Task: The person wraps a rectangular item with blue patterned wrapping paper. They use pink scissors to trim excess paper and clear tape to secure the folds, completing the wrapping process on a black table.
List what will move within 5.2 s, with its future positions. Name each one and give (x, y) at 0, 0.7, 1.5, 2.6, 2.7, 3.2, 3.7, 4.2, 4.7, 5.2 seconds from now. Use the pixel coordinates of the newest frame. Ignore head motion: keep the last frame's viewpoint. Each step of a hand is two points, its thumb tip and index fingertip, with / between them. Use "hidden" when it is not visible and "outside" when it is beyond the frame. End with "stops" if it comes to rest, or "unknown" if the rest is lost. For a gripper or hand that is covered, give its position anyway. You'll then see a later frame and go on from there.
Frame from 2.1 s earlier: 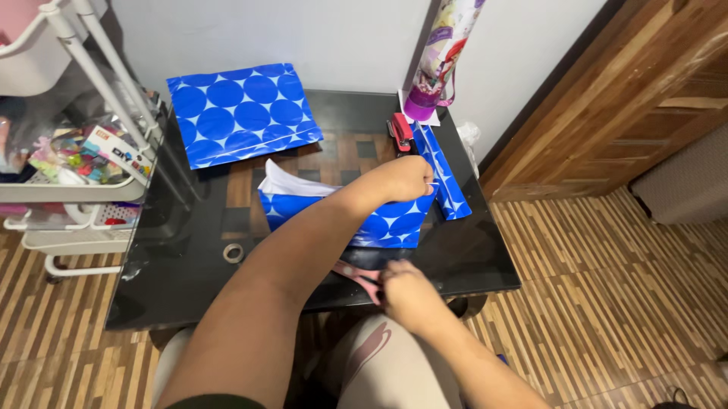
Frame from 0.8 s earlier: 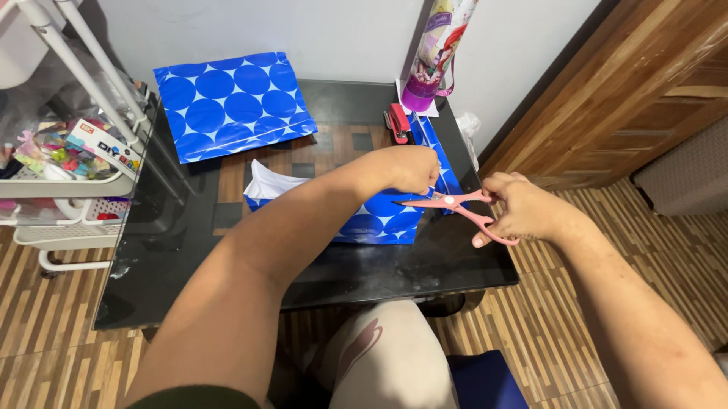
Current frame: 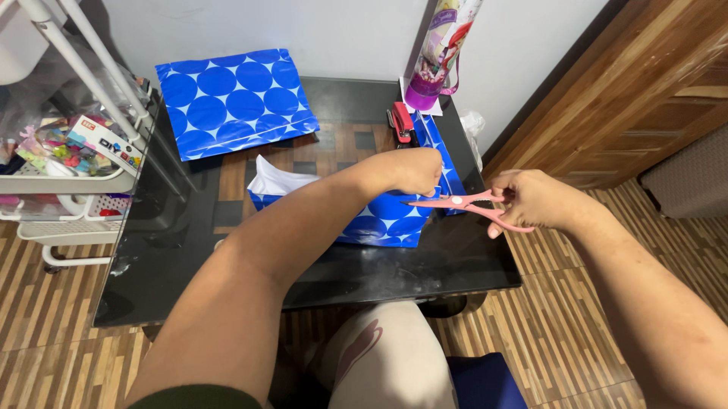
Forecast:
pink scissors: (461, 202) (452, 203) (445, 205) (374, 244) (374, 234) (411, 204) (446, 312) (515, 330) (524, 320) (508, 318)
open-topped blue dotted gift package: (358, 220) (360, 222) (355, 218) (363, 209) (361, 210) (374, 208) (403, 201) (424, 197) (434, 192) (428, 190)
left hand: (427, 193)/(427, 190) (427, 190)/(423, 190) (398, 209)/(407, 195) (290, 183)/(291, 176) (285, 181)/(290, 181) (347, 231)/(337, 235) (400, 237)/(391, 245) (457, 252)/(454, 248) (469, 260)/(481, 263) (463, 266)/(468, 265)
right hand: (489, 238)/(511, 207) (477, 235)/(502, 210) (468, 239)/(493, 216) (381, 289)/(398, 275) (373, 276)/(389, 265) (406, 239)/(416, 238) (454, 369)/(487, 332) (524, 390)/(565, 367) (524, 374)/(565, 360) (513, 376)/(553, 345)

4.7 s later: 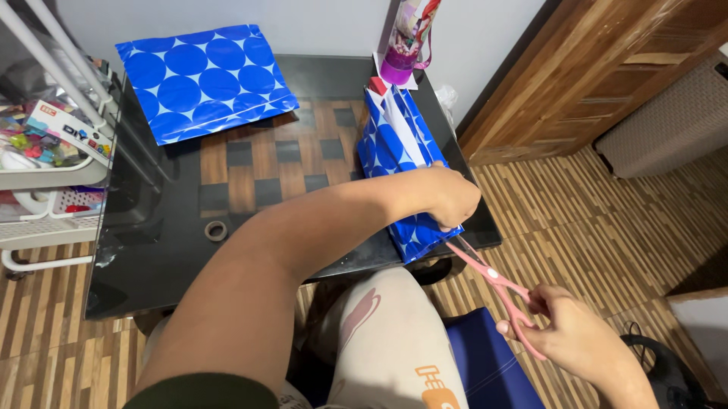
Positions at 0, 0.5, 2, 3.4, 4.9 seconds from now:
pink scissors: (494, 276) (479, 275) (497, 259) (495, 239) (463, 208)
left hand: (440, 225)/(452, 227) (435, 231)/(440, 230) (498, 242)/(498, 234) (482, 216)/(484, 214) (384, 141)/(390, 140)
right hand: (495, 324)/(531, 308) (485, 327)/(520, 296) (491, 294)/(528, 274) (493, 281)/(532, 262) (465, 250)/(501, 230)

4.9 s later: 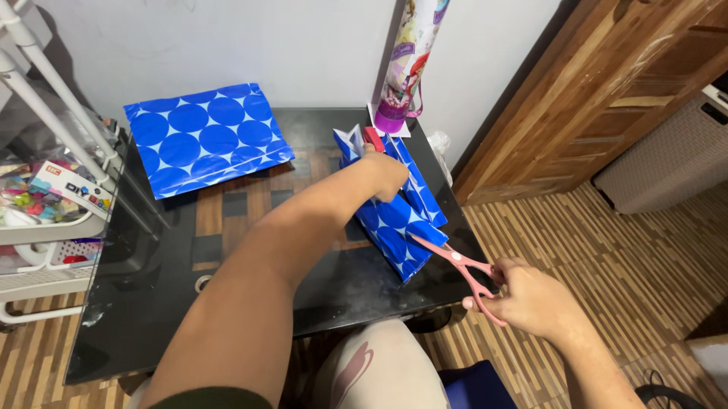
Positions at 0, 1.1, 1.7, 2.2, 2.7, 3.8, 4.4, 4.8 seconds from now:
pink scissors: (458, 259) (469, 247) (468, 252) (469, 251) (429, 237) (403, 233) stops
open-topped blue dotted gift package: (389, 214) (362, 192) (362, 196) (364, 196) (338, 180) (319, 166) (320, 169) (322, 172)
left hand: (380, 191)/(386, 189) (434, 217)/(437, 220) (442, 224)/(440, 229) (441, 226)/(440, 231) (395, 211)/(396, 212) (375, 199)/(379, 205) (386, 200)/(384, 204) (391, 200)/(388, 205)
right hand: (462, 303)/(500, 280) (477, 289)/(508, 266) (472, 295)/(505, 273) (475, 295)/(506, 275) (428, 278)/(464, 260) (398, 269)/(434, 256) (406, 269)/(446, 269) (404, 267)/(444, 266)

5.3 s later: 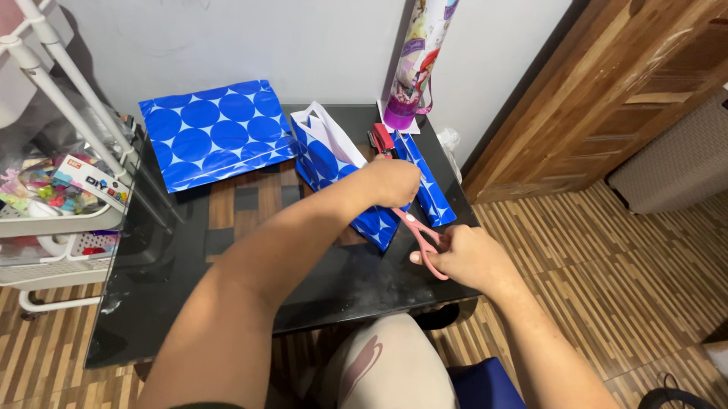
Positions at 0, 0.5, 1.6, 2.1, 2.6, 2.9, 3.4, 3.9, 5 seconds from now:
pink scissors: (411, 220) (409, 220) (435, 255) (379, 245) (356, 265) stops
open-topped blue dotted gift package: (339, 169) (343, 177) (322, 189) (296, 227) (281, 248) (287, 256) (292, 246) (311, 244) (294, 234)
left hand: (403, 198)/(403, 203) (411, 201)/(407, 207) (360, 224)/(368, 227) (260, 243)/(263, 240) (261, 278)/(259, 271) (247, 277)/(244, 274) (251, 271)/(238, 246) (262, 275)/(258, 260) (247, 230)/(240, 225)
right hand: (412, 260)/(449, 260) (411, 256)/(446, 253) (451, 288)/(462, 289) (390, 271)/(406, 271) (254, 194)/(210, 204) (253, 211)/(251, 214) (331, 182)/(319, 180) (356, 195)/(348, 188) (282, 214)/(291, 204)

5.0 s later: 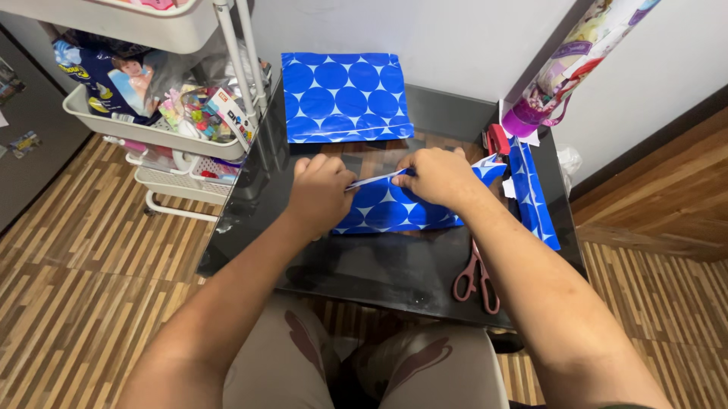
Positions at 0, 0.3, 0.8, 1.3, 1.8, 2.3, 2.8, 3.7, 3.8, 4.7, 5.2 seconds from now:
open-topped blue dotted gift package: (398, 206) (395, 206) (403, 209) (410, 210) (414, 211) (406, 208) (405, 204) (403, 204) (403, 204) (415, 202) (423, 200)
left hand: (357, 189)/(353, 183) (353, 193)/(353, 188) (380, 217)/(379, 209) (400, 215)/(400, 201) (403, 224)/(402, 205) (391, 181)/(382, 180) (391, 175)/(383, 177) (384, 181)/(381, 180) (385, 180)/(380, 181) (404, 178)/(402, 176) (412, 177)/(405, 169)
right hand: (393, 184)/(401, 176) (388, 184)/(396, 178) (387, 182)/(393, 177) (393, 180)/(392, 180) (390, 182)/(394, 180) (391, 178)/(397, 174) (406, 196)/(408, 173) (397, 190)/(403, 182) (396, 189)/(401, 182) (436, 192)/(445, 171) (467, 178)/(480, 173)

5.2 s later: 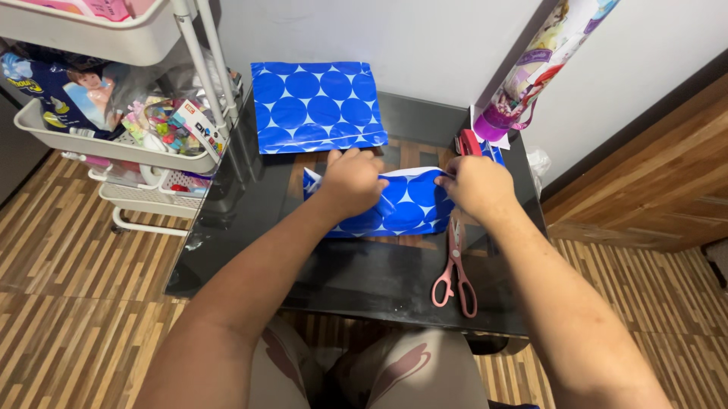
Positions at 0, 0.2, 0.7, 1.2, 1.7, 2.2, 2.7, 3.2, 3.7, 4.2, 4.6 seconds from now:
open-topped blue dotted gift package: (396, 207) (398, 209) (392, 212) (385, 214) (387, 213) (385, 215) (379, 206) (380, 207) (382, 208) stops
left hand: (384, 184)/(377, 177) (400, 184)/(394, 176) (408, 181)/(401, 180) (416, 178)/(417, 180) (414, 181)/(418, 181) (406, 175)/(408, 171) (365, 189)/(373, 166) (364, 198)/(367, 181) (371, 197)/(378, 184) (375, 218)/(386, 193) (378, 204)/(381, 194)
right hand: (438, 183)/(450, 178) (436, 181)/(449, 181) (429, 198)/(436, 197) (417, 215)/(420, 210) (444, 188)/(423, 184) (419, 193)/(416, 183) (418, 191)/(413, 181) (411, 192)/(417, 183) (410, 194)/(422, 177) stops

